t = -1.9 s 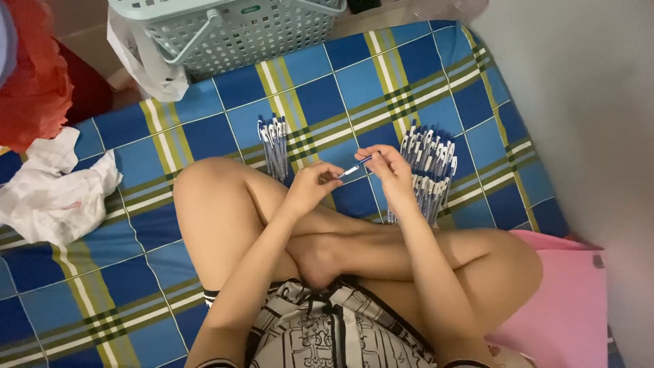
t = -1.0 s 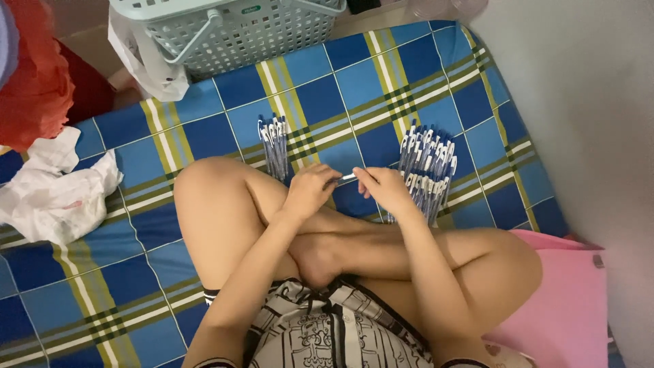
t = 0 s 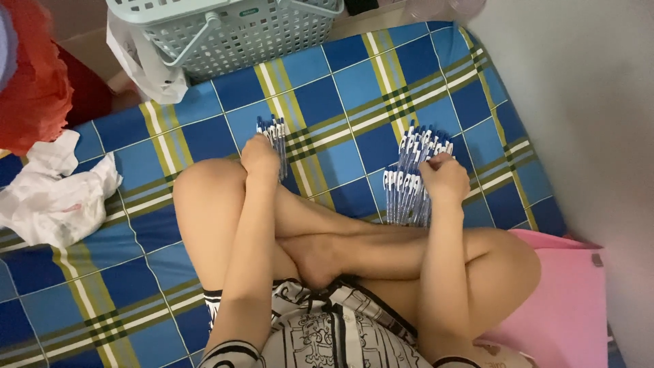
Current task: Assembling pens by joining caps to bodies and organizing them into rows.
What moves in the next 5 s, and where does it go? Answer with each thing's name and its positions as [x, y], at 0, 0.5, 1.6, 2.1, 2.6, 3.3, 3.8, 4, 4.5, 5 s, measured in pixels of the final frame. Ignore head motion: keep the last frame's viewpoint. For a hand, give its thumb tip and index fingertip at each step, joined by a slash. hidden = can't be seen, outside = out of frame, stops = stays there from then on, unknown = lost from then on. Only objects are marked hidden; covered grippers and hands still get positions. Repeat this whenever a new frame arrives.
blue and white pen: [425, 176] [368, 182] [354, 170] [354, 159] [324, 147] [328, 160] [332, 166] [332, 167] [337, 170] [344, 172]
thin ink refill: hidden hidden hidden hidden [360, 150] [373, 151] [365, 156] [366, 157] [355, 164] hidden
left hand: [266, 152]/[264, 152] [319, 154]/[306, 144] [347, 175]/[351, 167] [343, 153]/[348, 156] [317, 149]/[323, 144] [326, 165]/[329, 156] [327, 172]/[331, 165] [327, 172]/[331, 166] [331, 175]/[336, 168] [335, 177]/[340, 170]
right hand: [424, 167]/[429, 167] [380, 151]/[385, 150] [377, 157]/[369, 157] [370, 150]/[358, 161] [383, 152]/[380, 148] [399, 141]/[392, 145] [391, 143]/[386, 148] [390, 143]/[384, 148] [360, 157]/[359, 153] [372, 153]/[364, 150]

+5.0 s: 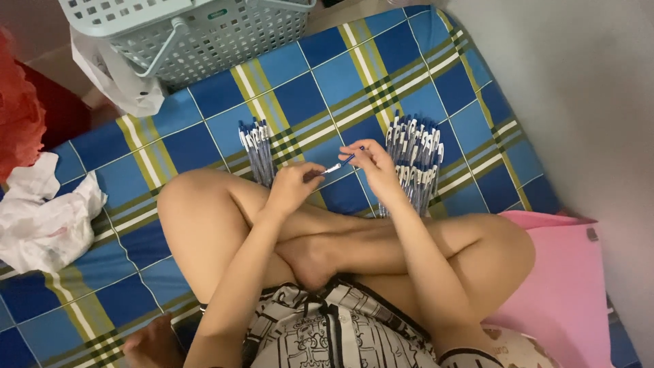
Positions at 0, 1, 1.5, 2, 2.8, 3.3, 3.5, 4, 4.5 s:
blue and white pen: [329, 171] [256, 140] hidden hidden hidden hidden hidden hidden hidden
blue and white pen: hidden hidden [387, 175] [345, 172] [333, 168] [331, 156] [317, 145] [302, 145] [320, 168]
left hand: [320, 177]/[325, 169] [262, 141]/[256, 138] [295, 149]/[287, 138] [347, 181]/[344, 168] [328, 167]/[331, 163] [323, 150]/[325, 152] [312, 146]/[316, 143] [303, 151]/[306, 140] [323, 174]/[323, 163]
right hand: [356, 149]/[347, 147] [387, 164]/[397, 163] [381, 166]/[387, 164] [347, 159]/[352, 159] [351, 152]/[342, 162] [350, 154]/[344, 162] [360, 154]/[354, 149] [378, 137]/[372, 140] [374, 134]/[369, 141]

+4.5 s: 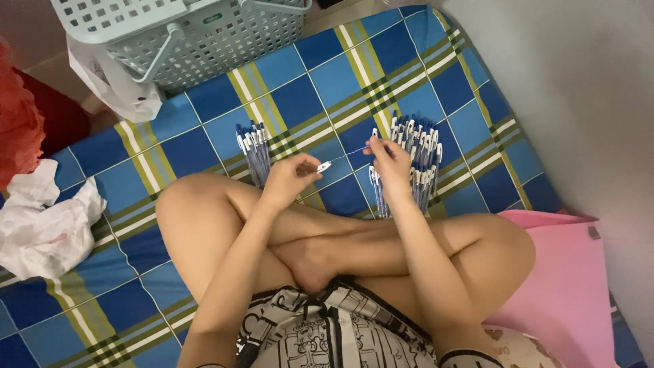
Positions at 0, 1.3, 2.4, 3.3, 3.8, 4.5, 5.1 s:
blue and white pen: [318, 170] [325, 173] [284, 138] [275, 154] stops
blue and white pen: [375, 135] [375, 135] [378, 155] [327, 170] [338, 171] [344, 160] [316, 143]
left hand: [321, 176]/[321, 165] [325, 180]/[326, 170] [286, 140]/[286, 138] [339, 161]/[334, 155] [344, 175]/[347, 166] [340, 158]/[345, 156] [311, 146]/[320, 139]
right hand: [372, 135]/[367, 142] [353, 150]/[347, 148] [381, 167]/[388, 169] [335, 170]/[337, 170] [363, 147]/[354, 147] [356, 143]/[342, 154] [366, 147]/[361, 142]

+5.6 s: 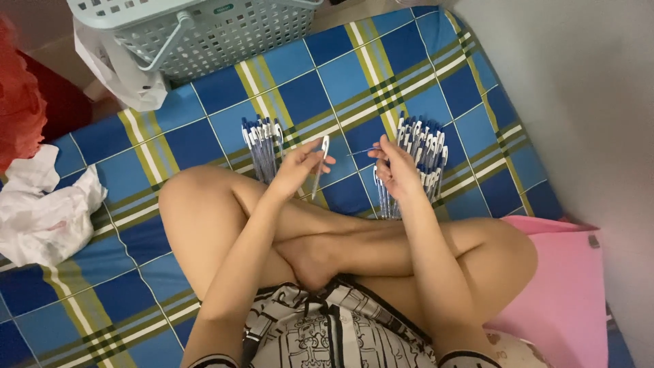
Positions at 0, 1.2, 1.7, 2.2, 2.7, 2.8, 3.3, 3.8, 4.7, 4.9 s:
blue and white pen: [321, 164] [331, 164] [337, 172] [340, 169] [341, 169] [341, 172] [277, 140] hidden hidden hidden
blue and white pen: hidden hidden hidden hidden hidden hidden [382, 179] [356, 181] [346, 166] [346, 165]
left hand: [320, 154]/[322, 139] [332, 168]/[338, 158] [340, 178]/[343, 166] [338, 177]/[342, 165] [335, 179]/[340, 168] [340, 181]/[342, 171] [283, 140]/[274, 129] [346, 165]/[339, 149] [344, 174]/[348, 164] [337, 161]/[342, 159]
right hand: [384, 136]/[375, 144] [382, 146]/[368, 138] [362, 145]/[361, 143] [354, 152]/[356, 153] [357, 159]/[352, 155] [351, 166]/[349, 163] [376, 168]/[382, 167] [358, 163]/[360, 154] [384, 147]/[375, 149] [362, 148]/[352, 160]

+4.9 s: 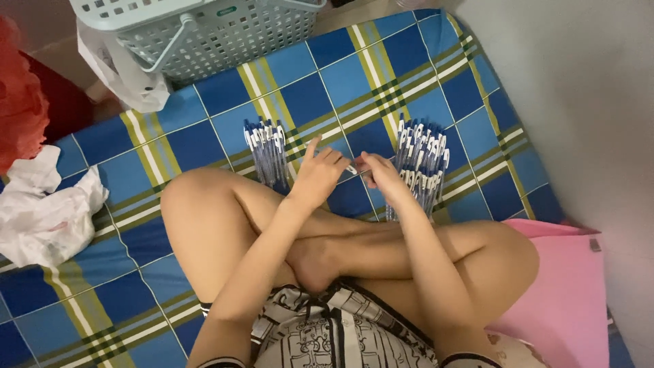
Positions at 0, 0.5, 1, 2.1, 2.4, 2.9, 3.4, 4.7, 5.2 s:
blue and white pen: [347, 168] [341, 155] [338, 154] [321, 162] [325, 167] [329, 169] [346, 183] [280, 140] hidden
thin ink refill: hidden hidden hidden [362, 151] [358, 155] [346, 160] hidden hidden hidden
left hand: [338, 163]/[343, 161] [332, 149]/[335, 151] [326, 149]/[335, 150] [324, 169]/[324, 158] [327, 173]/[328, 162] [328, 175]/[330, 165] [346, 193]/[347, 181] [288, 151]/[285, 142] [311, 159]/[306, 143]
right hand: [363, 151]/[353, 163] [359, 149]/[348, 160] [354, 161]/[345, 163] [386, 138]/[377, 143] [381, 139]/[373, 147] [383, 148]/[369, 139] [357, 154]/[356, 149] [389, 162]/[394, 164] [381, 169]/[386, 173]

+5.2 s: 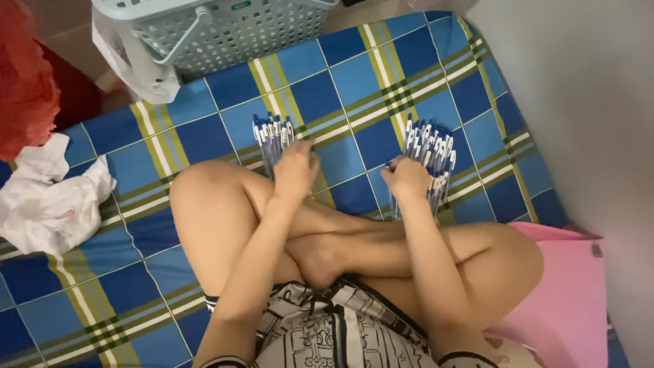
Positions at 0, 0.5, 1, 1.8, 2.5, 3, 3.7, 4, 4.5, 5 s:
blue and white pen: [393, 182] [354, 167] [350, 162] [351, 159] [329, 138] [325, 173] [334, 166] [338, 167] [345, 175] [347, 175]
thin ink refill: hidden hidden hidden hidden [363, 145] [373, 147] [371, 152] [356, 160] hidden hidden
left hand: [317, 157]/[313, 142] [350, 177]/[354, 158] [351, 169]/[352, 158] [340, 158]/[345, 157] [327, 142]/[328, 135] [329, 162]/[336, 168] [338, 171]/[336, 164] [340, 174]/[338, 167] [346, 182]/[346, 174] [345, 181]/[345, 176]
right hand: [387, 170]/[391, 175] [365, 152]/[366, 151] [377, 144]/[376, 144] [362, 150]/[353, 160] [385, 144]/[380, 145] [395, 138]/[387, 148] [395, 135]/[389, 147] [376, 150]/[366, 147] [369, 152]/[362, 146] [364, 156]/[364, 171]

